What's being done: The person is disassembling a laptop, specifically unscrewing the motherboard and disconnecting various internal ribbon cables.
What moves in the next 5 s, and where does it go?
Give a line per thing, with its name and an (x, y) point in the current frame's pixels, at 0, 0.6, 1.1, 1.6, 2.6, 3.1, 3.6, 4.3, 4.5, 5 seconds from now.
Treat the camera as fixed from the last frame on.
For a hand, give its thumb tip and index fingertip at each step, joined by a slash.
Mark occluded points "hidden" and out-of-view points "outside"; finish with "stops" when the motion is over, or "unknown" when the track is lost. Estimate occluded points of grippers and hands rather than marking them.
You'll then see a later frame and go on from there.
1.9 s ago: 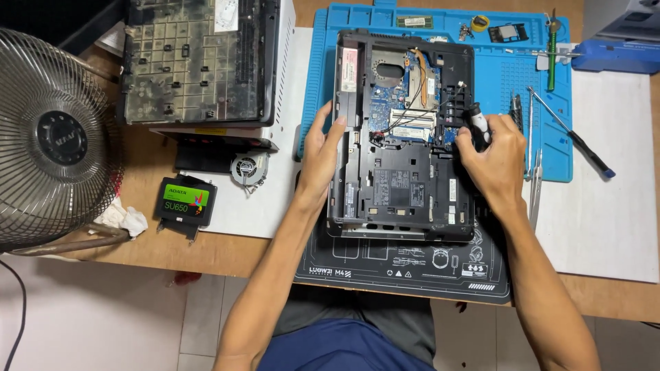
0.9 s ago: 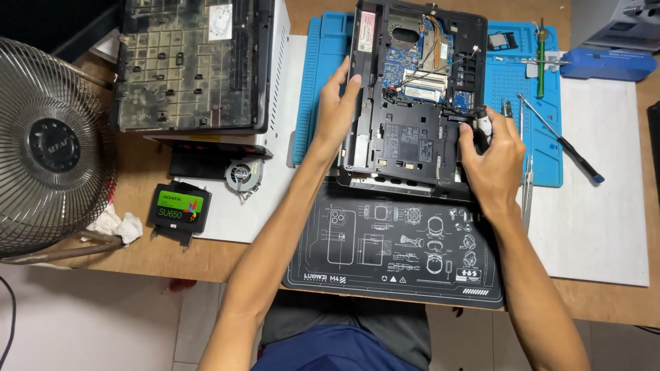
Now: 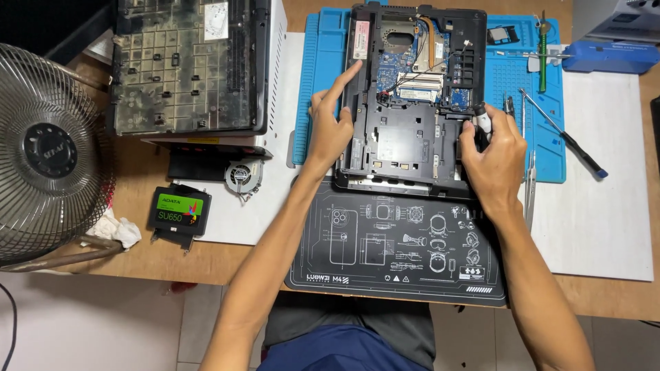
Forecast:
black and silver screwdriver: (483, 129) (483, 128) (491, 120) (471, 143) (514, 131) (511, 133) (500, 137) stops
left hand: (341, 117)/(358, 66) (348, 113)/(359, 86) (347, 110)/(357, 89) stops
right hand: (471, 124)/(485, 107) (471, 124)/(480, 113) (491, 130)/(493, 96) (472, 129)/(470, 114) (514, 134)/(524, 132) (501, 128)/(522, 134) (492, 132)/(532, 139) (488, 136)/(523, 138) (490, 138)/(528, 138) (487, 138)/(528, 140)

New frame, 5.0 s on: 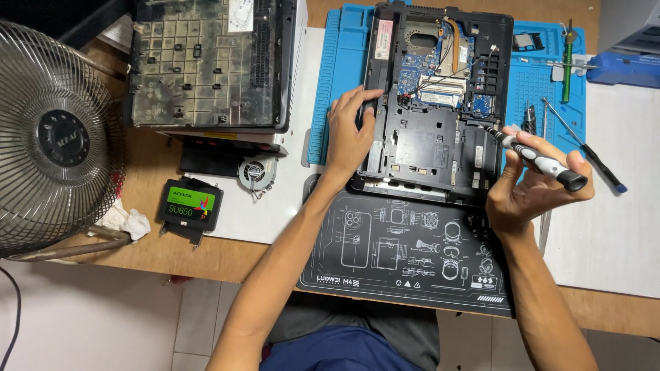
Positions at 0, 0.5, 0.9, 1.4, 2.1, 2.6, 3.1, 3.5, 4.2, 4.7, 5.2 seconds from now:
black and silver screwdriver: (530, 154) (527, 159) (517, 171) (509, 170) (524, 164) (503, 189) (511, 183) (503, 183) (509, 185) (494, 177) (504, 187)
left hand: (368, 111)/(382, 94) (368, 112)/(382, 93) (369, 112)/(382, 94) (369, 112)/(381, 94) (369, 111)/(382, 94) (369, 112)/(382, 94) (368, 111)/(381, 93) (369, 111)/(386, 96) (466, 193)/(482, 165) (476, 195)/(488, 158) (475, 200)/(483, 172)
right hand: (519, 150)/(567, 156) (511, 154)/(573, 159) (497, 176)/(573, 170) (488, 178)/(552, 166) (499, 170)/(556, 150) (475, 187)/(506, 181) (485, 185)/(509, 168) (471, 182)/(509, 171) (478, 185)/(489, 159) (468, 182)/(486, 170) (469, 182)/(487, 167)

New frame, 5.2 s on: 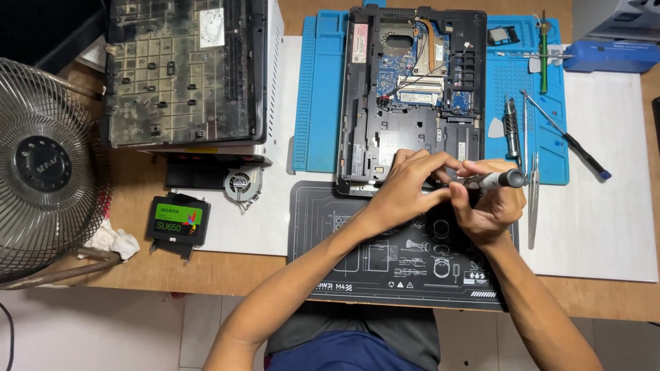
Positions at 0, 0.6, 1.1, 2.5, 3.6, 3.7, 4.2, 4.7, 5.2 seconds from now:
black and silver screwdriver: (485, 181) (484, 176) (482, 176) (492, 178) (477, 168) (478, 167) (490, 176) (494, 177) (514, 183)
left hand: (458, 197)/(464, 168) (457, 194)/(450, 181) (450, 191)/(444, 183) (446, 191)/(447, 185) (449, 194)/(450, 182) (449, 194)/(453, 180) (443, 191)/(445, 181) (443, 187)/(441, 180) (440, 177)/(438, 172)
right hand: (450, 179)/(467, 163) (453, 176)/(474, 158) (450, 177)/(473, 159) (454, 175)/(468, 164) (452, 175)/(477, 154) (454, 174)/(479, 153) (464, 181)/(487, 166) (468, 180)/(495, 170) (489, 181)/(518, 180)

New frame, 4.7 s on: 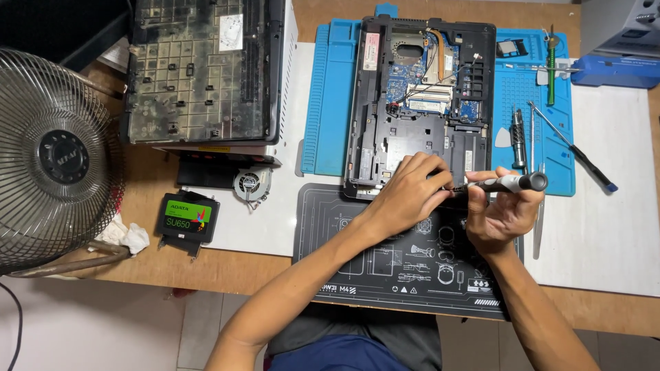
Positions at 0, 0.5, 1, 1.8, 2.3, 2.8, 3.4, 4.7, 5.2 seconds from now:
black and silver screwdriver: (501, 184) (520, 191) (508, 188) (505, 185) (502, 186) (502, 185) stops
left hand: (449, 193)/(448, 187) (447, 184)/(445, 179) (359, 115)/(367, 107) (344, 118)/(347, 114) (335, 118)/(341, 107) (336, 117)/(339, 112) (337, 118)/(339, 111) (336, 110)/(341, 97) (347, 109)/(351, 96)
right hand: (475, 187)/(502, 178) (496, 188)/(525, 188) (484, 189)/(514, 185) (481, 188)/(509, 183) (479, 189)/(507, 185) (478, 189)/(507, 184) (477, 189)/(505, 183) (478, 187)/(505, 182) (479, 183)/(503, 172)

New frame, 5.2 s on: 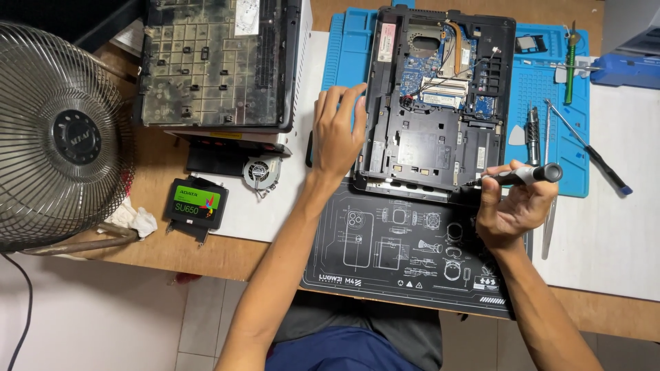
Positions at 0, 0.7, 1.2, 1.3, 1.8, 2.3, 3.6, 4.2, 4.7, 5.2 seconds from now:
black and silver screwdriver: (517, 177) (544, 185) (575, 201) (574, 200) (557, 192) (560, 196) (567, 192) (571, 196) (569, 196) (574, 194)
left hand: (360, 100)/(365, 86) (386, 115)/(392, 106) (391, 117)/(398, 109) (394, 118)/(401, 111) (399, 119)/(404, 116) (443, 141)/(450, 134) (599, 219)/(587, 189) (593, 220)/(578, 195) (587, 218)/(569, 186) (586, 208)/(573, 191)
right hand: (492, 180)/(517, 170) (517, 184)/(543, 183) (548, 197)/(573, 189) (546, 198)/(572, 189) (532, 190)/(557, 181) (533, 194)/(561, 208) (543, 189)/(559, 192) (539, 186)/(557, 188) (547, 191)/(555, 187) (548, 190)/(555, 189)

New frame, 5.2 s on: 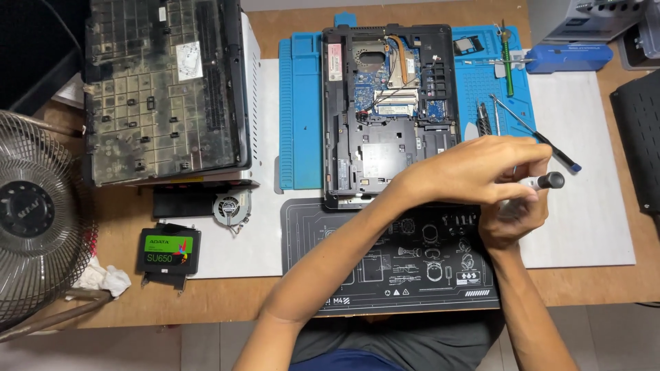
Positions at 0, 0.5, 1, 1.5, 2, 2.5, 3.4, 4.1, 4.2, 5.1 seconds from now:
left hand: (540, 197)/(526, 182) (538, 202)/(533, 178) (543, 204)/(524, 175) (543, 198)/(535, 189) (541, 199)/(519, 172) (540, 192)/(535, 184) (539, 193)/(545, 179) (536, 191)/(522, 172) (539, 192)/(531, 175) (539, 198)/(533, 188)
right hand: (506, 182)/(513, 179) (509, 175)/(519, 194) (518, 177)/(522, 193) (533, 177)/(525, 190) (531, 175)/(526, 186) (517, 176)/(520, 175) (533, 179)/(515, 174) (494, 193)/(524, 175) (496, 191)/(520, 175) (504, 188)/(525, 166)

